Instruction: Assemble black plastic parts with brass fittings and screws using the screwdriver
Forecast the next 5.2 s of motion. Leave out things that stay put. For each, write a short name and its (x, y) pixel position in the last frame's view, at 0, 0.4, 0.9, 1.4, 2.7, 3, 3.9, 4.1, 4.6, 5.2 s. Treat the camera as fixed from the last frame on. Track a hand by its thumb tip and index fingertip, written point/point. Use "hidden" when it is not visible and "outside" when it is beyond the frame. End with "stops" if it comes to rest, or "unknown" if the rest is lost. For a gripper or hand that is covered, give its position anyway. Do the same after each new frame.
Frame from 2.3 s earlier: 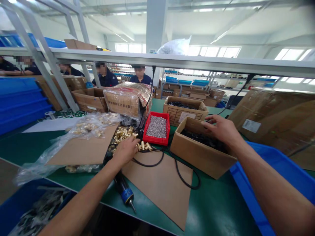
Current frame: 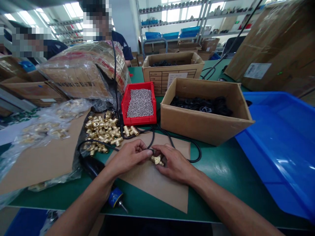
brass fitting: (157, 160) (162, 161) (159, 164) (156, 163) (154, 166) (153, 167) (153, 167) (153, 166) (151, 166) (154, 168)
round black plastic part: (155, 153) (156, 158) (159, 158) (156, 159) (153, 161) stops
left hand: (152, 151)/(146, 153) (156, 163)/(157, 156) (156, 167)/(161, 152) (153, 167)/(157, 154) (152, 168)/(153, 158) (152, 168)/(153, 159) (152, 167)/(152, 160) (152, 167)/(153, 159) (150, 167)/(151, 160) (153, 168)/(153, 160)
right hand: (159, 166)/(152, 148) (160, 173)/(155, 155) (159, 171)/(155, 141) (157, 173)/(152, 141) unknown

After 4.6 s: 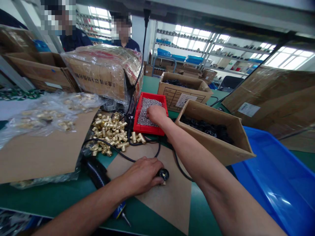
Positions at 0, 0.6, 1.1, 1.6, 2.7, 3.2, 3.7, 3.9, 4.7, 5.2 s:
black and blue electric screwdriver: (103, 184) (103, 184) (103, 184) (103, 184) (103, 184) (103, 184) (103, 184) (103, 184) (106, 187) (96, 190)
brass fitting: (163, 180) (166, 182) (164, 182) (164, 180) (165, 181) (164, 182) (165, 180) (165, 179) (170, 177) (171, 178)
left hand: (163, 181)/(163, 173) (165, 182)/(164, 174) (165, 182)/(162, 174) (164, 181)/(162, 173) (163, 182)/(162, 173) (164, 181)/(161, 174) (165, 182)/(162, 174) (166, 181)/(163, 173) (124, 166)/(113, 154) (117, 180)/(105, 168)
right hand: (148, 114)/(149, 113) (148, 126)/(150, 125) (167, 169)/(167, 167) (164, 172)/(165, 169) (147, 113)/(148, 114) (166, 161)/(164, 159) (164, 178)/(164, 178) (166, 183)/(165, 171) (169, 186)/(165, 171) (170, 186)/(166, 171)

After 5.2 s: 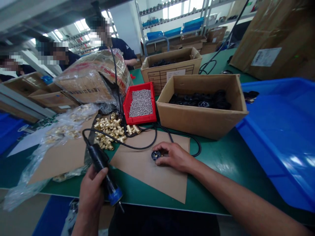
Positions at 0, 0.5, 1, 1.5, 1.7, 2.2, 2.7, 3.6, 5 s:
black and blue electric screwdriver: (105, 176) (104, 129) (120, 132) (122, 130) (127, 130) (138, 127) (116, 130) (128, 133) (96, 181)
left hand: (107, 165)/(101, 158) (123, 131)/(119, 116) (146, 136)/(139, 119) (148, 136)/(143, 120) (152, 137)/(146, 120) (160, 138)/(154, 123) (145, 135)/(140, 120) (152, 141)/(145, 126) (130, 168)/(131, 156)

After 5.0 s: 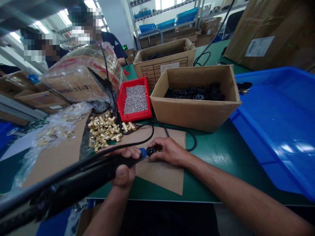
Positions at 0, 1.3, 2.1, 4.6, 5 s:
black and blue electric screwdriver: (86, 182) (100, 181) (111, 136) (126, 163) (126, 163)
brass fitting: (152, 152) (153, 152) (152, 152) (254, 90) (254, 90)
round black plastic part: (151, 151) (151, 150) (150, 151) (255, 84) (255, 84)
left hand: (121, 166)/(123, 154) (135, 165)/(129, 155) (132, 142)/(127, 128) unknown
right hand: (150, 159)/(148, 149) (151, 159)/(149, 150) (150, 159)/(148, 150) (308, 59)/outside unknown

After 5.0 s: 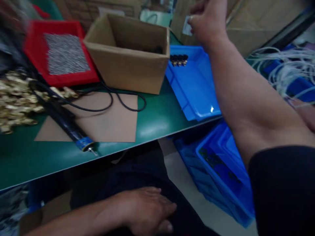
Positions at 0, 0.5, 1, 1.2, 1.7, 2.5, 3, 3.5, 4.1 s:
brass fitting: hidden hidden (18, 122) (12, 121) (107, 123) (114, 123) stops
round black plastic part: hidden hidden hidden hidden hidden hidden (104, 51) (100, 103) (98, 108)
left hand: outside/(180, 225) (25, 132)/(28, 127) (29, 125)/(21, 123) (25, 123)/(11, 119) (104, 125)/(105, 112) (155, 57)/(156, 54) (109, 58)/(104, 41) (106, 106)/(99, 101) (101, 115)/(97, 105)

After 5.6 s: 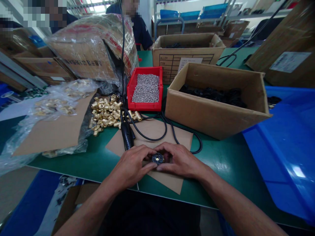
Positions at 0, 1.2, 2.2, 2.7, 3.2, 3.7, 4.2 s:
left hand: (154, 164)/(156, 154) (152, 90)/(152, 90) (154, 155)/(158, 156) (158, 154)/(162, 153) (157, 95)/(157, 93) (153, 87)/(154, 87) (157, 156)/(160, 157)
right hand: (157, 170)/(155, 153) (159, 169)/(158, 156) stops

